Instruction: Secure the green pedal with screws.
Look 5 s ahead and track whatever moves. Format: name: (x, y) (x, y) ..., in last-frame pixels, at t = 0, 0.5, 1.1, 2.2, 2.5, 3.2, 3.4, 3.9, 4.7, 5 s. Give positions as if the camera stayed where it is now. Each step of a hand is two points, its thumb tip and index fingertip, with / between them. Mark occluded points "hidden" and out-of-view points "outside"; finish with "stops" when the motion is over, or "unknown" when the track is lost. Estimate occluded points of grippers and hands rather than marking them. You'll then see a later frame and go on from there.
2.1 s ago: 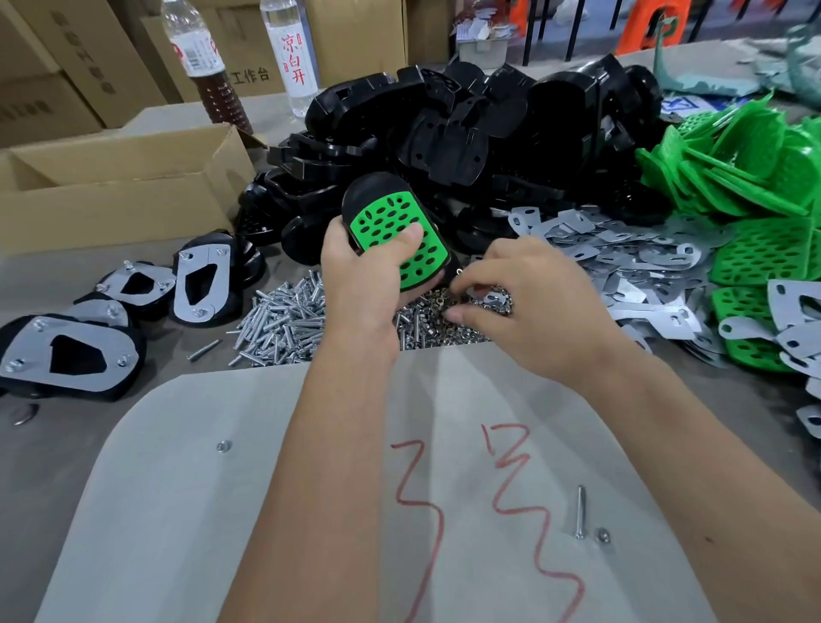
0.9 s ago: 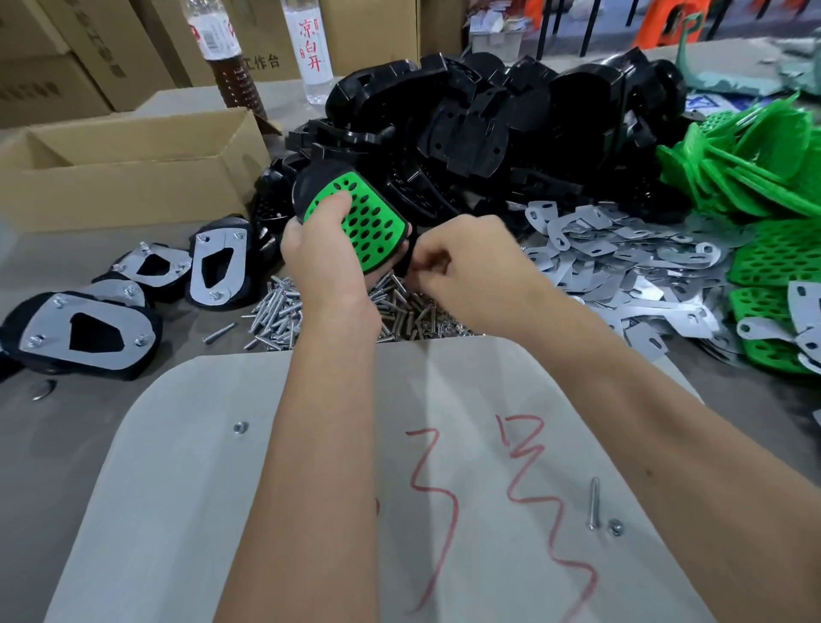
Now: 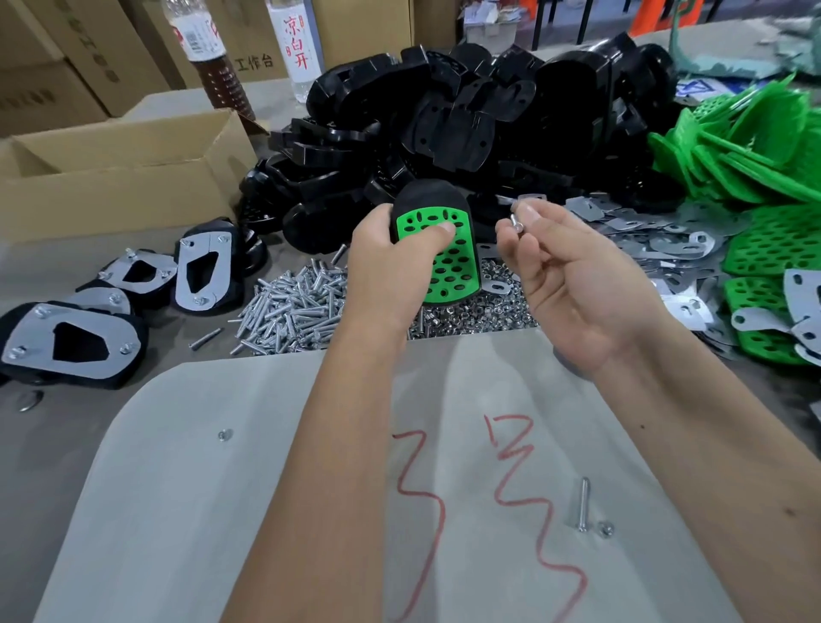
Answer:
black plastic base: (432, 222) (454, 223) (464, 226) (353, 202) (331, 204) (466, 220) (489, 220) (502, 216) (438, 199) (358, 198)
green perforated pedal: (439, 254) (459, 259) (468, 261) (367, 234) (349, 235) (475, 252) (494, 256) (506, 255) (443, 233) (369, 229)
silver screw: (516, 222) (495, 216) (488, 226) (377, 197) (358, 198) (487, 216) (484, 213) (475, 205) (460, 193) (379, 188)
silver screw: hidden hidden hidden hidden hidden (504, 199) (493, 217) (500, 213) hidden hidden
left hand: (446, 230)/(438, 222) (466, 234)/(458, 226) (476, 231)/(459, 235) (361, 181)/(366, 207) (348, 184)/(348, 207) (450, 247)/(469, 226) (472, 246)/(484, 225) (485, 242)/(504, 213) (430, 206)/(430, 194) (347, 204)/(346, 190)
right hand: (522, 214)/(519, 214) (514, 217)/(491, 214) (498, 225)/(498, 230) (419, 309)/(417, 291) (403, 312)/(405, 306) (525, 206)/(516, 196) (507, 219)/(500, 215) (527, 210)/(520, 218) (523, 197)/(513, 192) (425, 306)/(417, 299)

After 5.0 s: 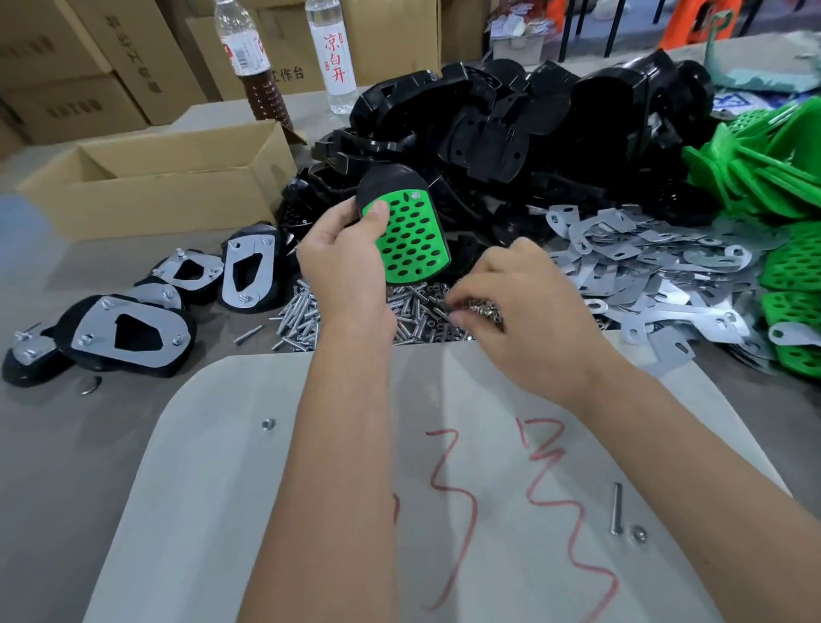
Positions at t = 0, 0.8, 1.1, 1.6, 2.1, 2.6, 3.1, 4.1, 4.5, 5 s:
black plastic base: (398, 206) (407, 212) (411, 208) (455, 200) (466, 204) (480, 208) (479, 207) (489, 193) (479, 207) (483, 233)
green perforated pedal: (407, 235) (425, 230) (428, 222) (468, 222) (477, 230) (489, 237) (489, 235) (497, 221) (491, 231) (477, 243)
silver screw: (418, 197) (416, 195) (423, 189) (471, 186) (483, 195) (498, 202) (498, 200) (505, 180) (493, 190) (479, 204)
silver screw: hidden hidden (385, 204) (435, 197) (452, 203) (467, 207) (465, 206) (464, 197) hidden hidden
silver screw: hidden (516, 249) (512, 221) (532, 266) (507, 248) (506, 258) (513, 265) hidden hidden hidden
left hand: (387, 212)/(387, 198) (389, 216)/(397, 219) (411, 211)/(406, 211) (461, 237)/(437, 199) (475, 244)/(449, 201) (487, 251)/(462, 203) (489, 251)/(462, 208) (483, 241)/(469, 202) (462, 212)/(461, 216) (441, 211)/(475, 233)
right hand: (458, 311)/(451, 304) (516, 226)/(523, 238) (525, 239)/(513, 217) (533, 220)/(538, 249) (521, 243)/(515, 245) (517, 259)/(510, 269) (521, 254)/(516, 263) (512, 247)/(524, 250) (503, 257)/(513, 249) (501, 273)/(507, 247)

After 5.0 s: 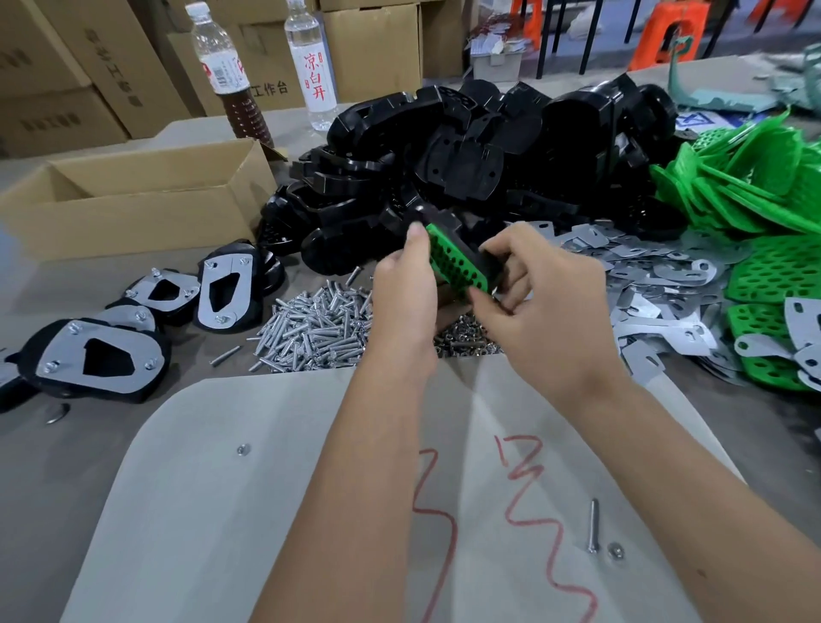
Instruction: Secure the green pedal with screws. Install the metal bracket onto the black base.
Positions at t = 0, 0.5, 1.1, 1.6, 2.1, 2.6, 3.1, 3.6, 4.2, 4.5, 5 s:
black plastic base: (459, 252) (451, 275) (455, 250) (457, 249) (468, 255) (466, 253) (608, 282) (702, 303) (693, 300) (690, 293) (505, 283)
silver screw: (454, 223) (442, 236) (439, 235) (428, 234) (435, 239) (432, 243) (570, 259) (661, 277) (660, 274) (658, 267) (486, 261)
silver screw: hidden hidden (471, 220) (463, 216) (465, 220) (459, 217) (618, 242) (717, 265) (711, 264) (706, 257) (636, 254)
silver screw: hidden (475, 278) (480, 279) (484, 280) (500, 273) (499, 269) (640, 318) (730, 343) (732, 338) (726, 333) (617, 333)
curved metal bracket: hidden hidden hidden hidden hidden hidden hidden (794, 344) (795, 294) (796, 317) (558, 261)
left hand: (417, 230)/(452, 251) (407, 240)/(449, 251) (469, 270)/(475, 238) (458, 259)/(459, 230) (457, 251)/(472, 243) (469, 272)/(474, 253) (595, 311)/(611, 282) (691, 334)/(674, 307) (685, 328)/(667, 303) (680, 323)/(663, 298) (499, 305)/(490, 285)
right hand: (478, 291)/(482, 265) (488, 309)/(465, 261) (487, 277)/(493, 285) (529, 231)/(530, 248) (607, 228)/(602, 233) (603, 230)/(595, 215) (721, 260)/(713, 261) (777, 339)/(814, 294) (800, 274)/outside (787, 317)/(816, 293) (554, 229)/(547, 238)

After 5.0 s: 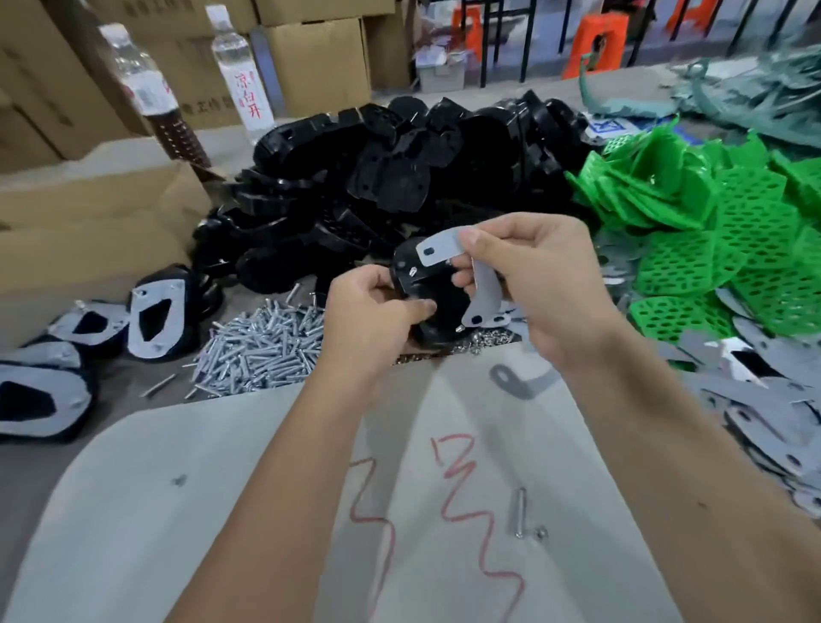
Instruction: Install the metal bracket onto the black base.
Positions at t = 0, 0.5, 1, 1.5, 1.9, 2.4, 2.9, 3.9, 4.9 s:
black plastic base: (432, 290) (423, 291) (406, 289) (406, 291) (399, 291) (405, 283) (416, 267) (413, 261) (445, 308)
silver screw: (413, 271) (407, 269) (387, 269) (389, 272) (380, 270) (377, 259) hidden hidden (436, 272)
silver screw: (546, 256) (485, 258) (423, 260) (423, 265) (414, 264) (410, 249) hidden hidden hidden
silver screw: (536, 329) (449, 336) (424, 337) (427, 341) (421, 337) (429, 318) (448, 303) (437, 296) (421, 353)
curved metal bracket: (475, 267) (446, 290) (429, 289) (430, 294) (419, 290) (424, 275) (443, 257) (437, 245) (475, 311)
left hand: (429, 312)/(418, 293) (416, 309)/(402, 292) (401, 306)/(404, 270) (403, 303)/(404, 274) (398, 306)/(388, 285) (399, 291)/(392, 279) (414, 298)/(425, 277) (415, 289)/(417, 269) (426, 361)/(438, 316)
right hand: (469, 237)/(464, 246) (433, 255)/(445, 275) (434, 269)/(440, 260) (431, 274)/(442, 273) (420, 283)/(425, 309) (426, 265)/(424, 290) (450, 246)/(444, 277) (449, 235)/(450, 262) (465, 233)/(443, 235)

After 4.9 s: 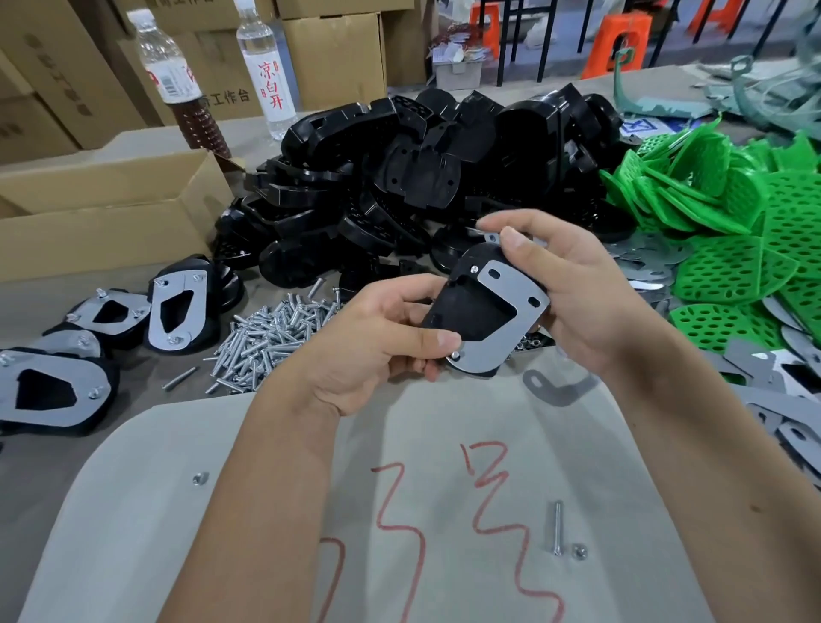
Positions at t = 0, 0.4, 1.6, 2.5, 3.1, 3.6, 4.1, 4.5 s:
black plastic base: (482, 308) (451, 284) (460, 284) (463, 272) (447, 267) (434, 260) (442, 260) (454, 265)
silver screw: (475, 270) (443, 254) hidden hidden (426, 232) (407, 227) (418, 229) (429, 235)
silver screw: (455, 355) (441, 330) (451, 337) hidden hidden hidden hidden (441, 319)
curved metal bracket: (516, 312) (482, 289) (483, 285) (480, 262) (460, 265) (443, 257) (455, 262) (463, 267)
left hand: (463, 363)/(475, 316) (437, 322)/(442, 283) (452, 331)/(457, 276) (464, 266)/(468, 264) (417, 237)/(436, 254) (398, 234)/(418, 238) (411, 239)/(427, 204) (435, 246)/(443, 220)
right hand: (506, 230)/(482, 232) (515, 235)/(518, 282) (493, 252)/(507, 268) (484, 246)/(492, 252) (507, 220)/(492, 222) (472, 249)/(448, 237) (472, 249)/(457, 245) (468, 254)/(485, 242)

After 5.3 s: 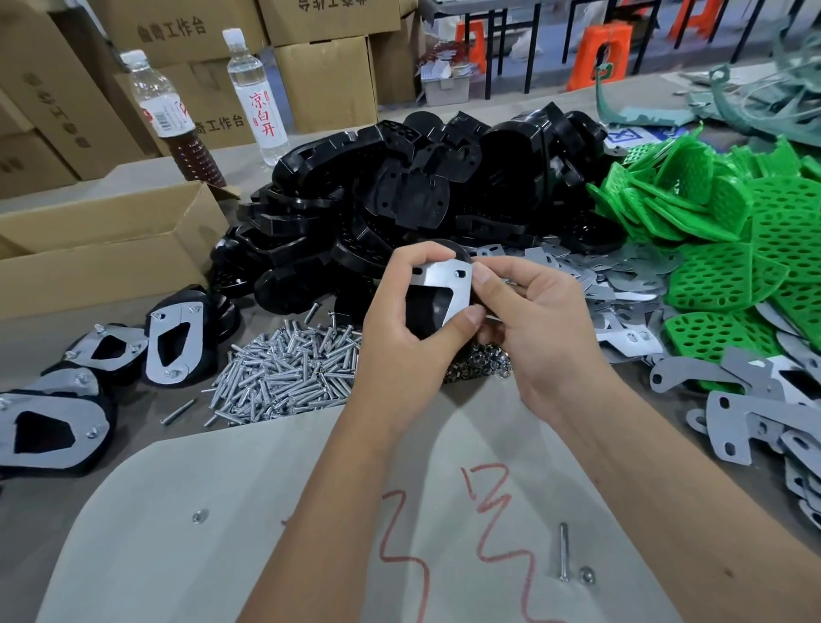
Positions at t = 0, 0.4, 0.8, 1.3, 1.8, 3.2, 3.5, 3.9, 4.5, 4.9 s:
black plastic base: (437, 293) (435, 294) (432, 296) (431, 297) (422, 324) (413, 317) (436, 314) (434, 306) (419, 303) (437, 295)
silver screw: hidden hidden hidden hidden hidden (386, 302) (408, 291) (410, 286) (413, 278) (416, 273)
silver screw: hidden hidden hidden (461, 270) (441, 285) (429, 290) (451, 283) (449, 291) (456, 279) (460, 272)
silver screw: hidden hidden (423, 352) (431, 363) (440, 375) (424, 375) (445, 372) (443, 362) (438, 356) (434, 352)
curved metal bracket: (455, 288) (449, 289) (450, 300) (451, 298) (441, 321) (432, 325) (457, 319) (453, 320) (440, 327) (455, 302)
left hand: (478, 310)/(456, 264) (477, 309)/(454, 263) (398, 267)/(404, 272) (402, 289)/(399, 248) (384, 261)/(404, 300) (393, 274)/(384, 295) (395, 274)/(406, 280) (401, 276)/(420, 283) (417, 281)/(423, 271) (385, 263)/(421, 279)
right hand: (472, 273)/(460, 274) (458, 278)/(458, 277) (452, 287)/(455, 268) (457, 282)/(449, 232) (442, 296)/(406, 274) (423, 312)/(440, 272) (444, 300)/(466, 258) (437, 311)/(464, 262) (427, 321)/(438, 305) (449, 290)/(452, 289)

